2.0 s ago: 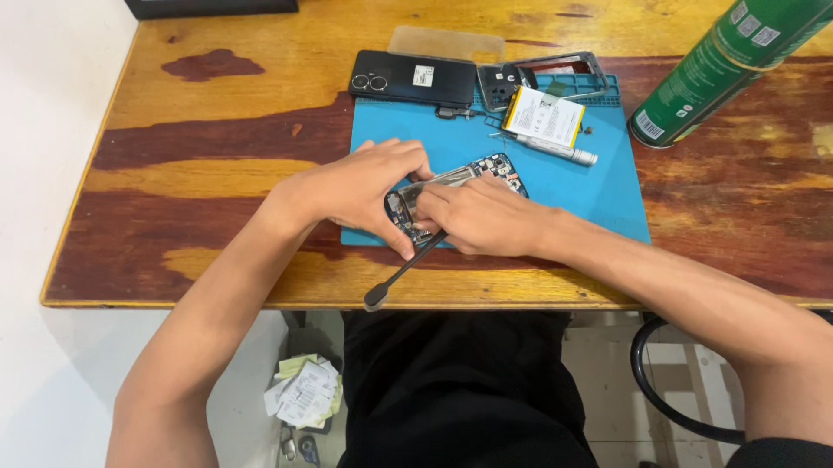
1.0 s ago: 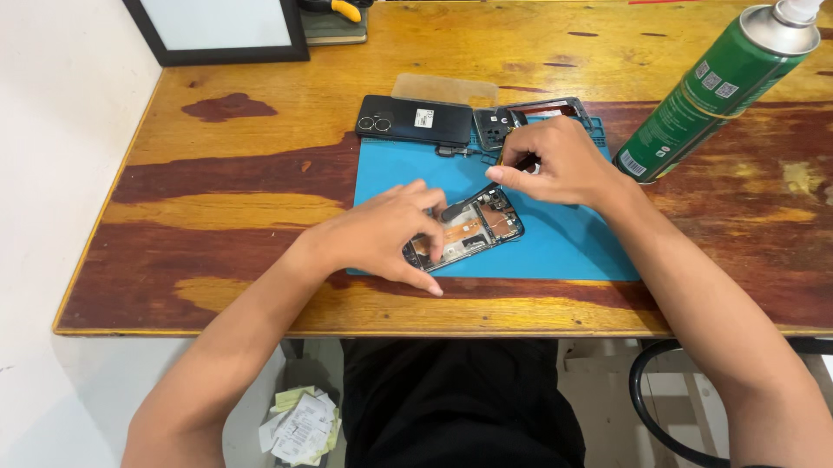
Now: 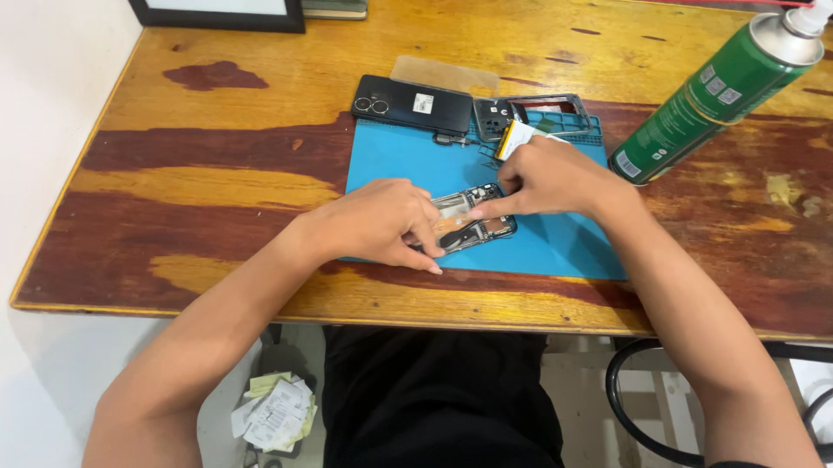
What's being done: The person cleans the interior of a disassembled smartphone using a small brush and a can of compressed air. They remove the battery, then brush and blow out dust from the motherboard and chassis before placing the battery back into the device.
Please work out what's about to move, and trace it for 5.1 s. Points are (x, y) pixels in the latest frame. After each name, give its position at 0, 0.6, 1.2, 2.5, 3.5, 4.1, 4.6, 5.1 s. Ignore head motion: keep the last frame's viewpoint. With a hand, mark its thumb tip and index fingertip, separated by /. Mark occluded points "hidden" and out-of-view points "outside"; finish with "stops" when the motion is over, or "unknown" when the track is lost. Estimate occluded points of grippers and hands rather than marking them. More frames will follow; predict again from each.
small black brush: (479, 218) (512, 193) (519, 199) (498, 129) (498, 107) (496, 109) (493, 110) (489, 111)
open phone chassis: (457, 220) (475, 216) (472, 215) (439, 165) (440, 163) (436, 163) stops
copper-shielded phone motherboard: (492, 212) (492, 212) (492, 212) (456, 125) stops
left hand: (434, 278)/(435, 258) (460, 263)/(432, 241) (460, 258)/(434, 231) (447, 161)/(428, 156) (442, 154)/(431, 140) (440, 149)/(429, 139) (443, 154)/(430, 141) (442, 156)/(428, 141)
right hand: (480, 222)/(534, 205) (519, 191)/(575, 175) (524, 198)/(576, 181) (485, 157)/(483, 155) (488, 145)/(482, 145) stops

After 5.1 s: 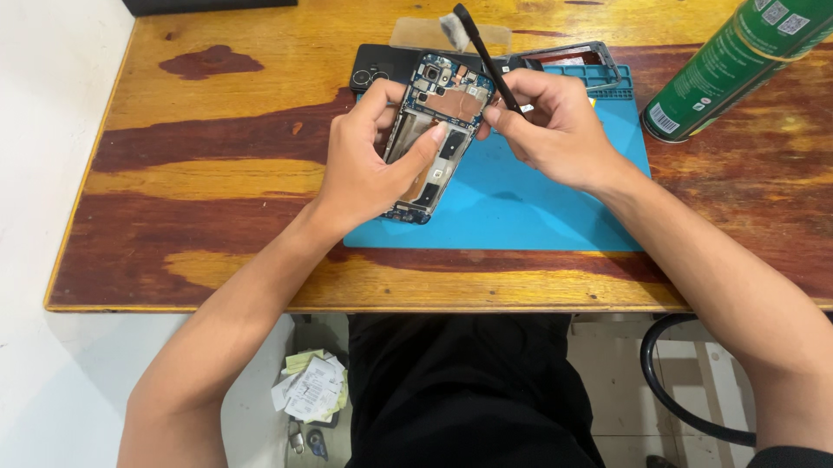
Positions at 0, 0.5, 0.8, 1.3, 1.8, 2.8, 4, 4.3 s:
left hand: (441, 129)/(423, 114) (438, 126)/(422, 111) (438, 124)/(422, 111) (435, 123)/(422, 110) (436, 122)/(422, 113) (437, 145)/(432, 122) (422, 125)/(424, 119) (423, 123)/(424, 116)

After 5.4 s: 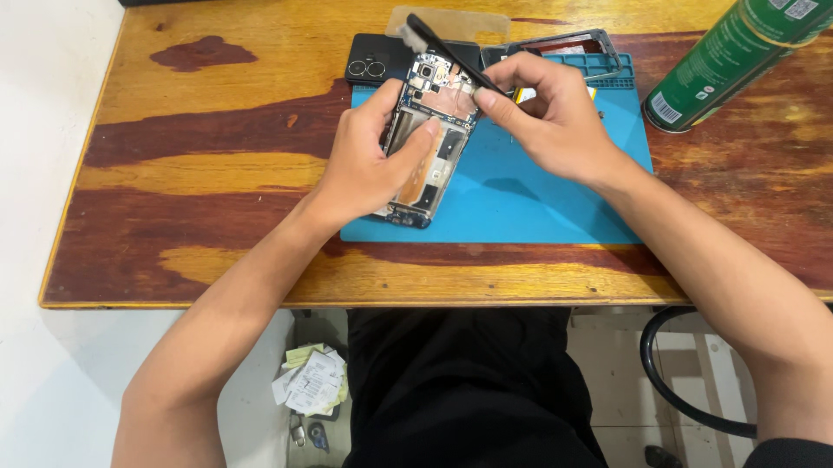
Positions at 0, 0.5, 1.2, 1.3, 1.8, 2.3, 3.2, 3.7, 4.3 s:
small black brush: (469, 70) (465, 111) (466, 119) (466, 119) (472, 105) (480, 66) (477, 128) (467, 135) (507, 72)
open phone chassis: (427, 140) (415, 166) (424, 182) (425, 183) (423, 179) (423, 174) (404, 156) (402, 164) (402, 164)
copper-shielded phone motherboard: (440, 88) (434, 118) (451, 134) (451, 134) (454, 114) (463, 92) (440, 108) (431, 106) (426, 89)
left hand: (433, 127)/(429, 111) (429, 128)/(441, 125) (426, 151)/(437, 151) (426, 152)/(440, 151) (427, 152)/(446, 147) (431, 140)/(448, 139) (399, 129)/(380, 110) (424, 114)/(422, 105) (412, 125)/(401, 124)
right hand: (479, 98)/(476, 88) (465, 138)/(466, 98) (471, 166)/(479, 126) (472, 165)/(482, 125) (477, 126)/(488, 115) (490, 81)/(487, 106) (468, 138)/(469, 89) (461, 144)/(460, 89) (505, 77)/(516, 114)

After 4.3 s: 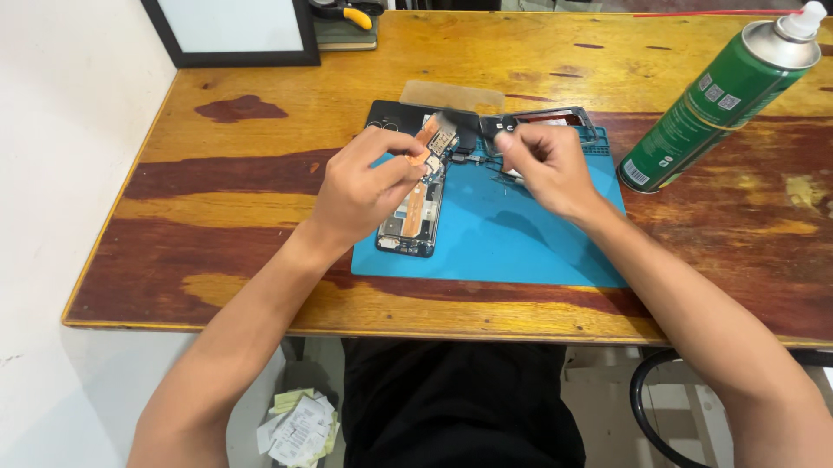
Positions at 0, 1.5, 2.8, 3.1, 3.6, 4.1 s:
small black brush: (500, 135) (513, 127) (484, 136) (481, 142) (485, 142) (504, 138)
copper-shielded phone motherboard: (435, 144) (443, 161) (435, 147) (433, 149) (432, 146) (424, 138)
left hand: (422, 171)/(414, 170) (437, 183)/(424, 184) (429, 164)/(432, 157) (427, 164)/(431, 157) (427, 162)/(431, 154) (420, 151)/(424, 144)
right hand: (499, 139)/(508, 169) (508, 133)/(532, 165) (492, 141)/(517, 154) (485, 145)/(513, 155) (492, 145)/(522, 158) (512, 142)/(540, 153)

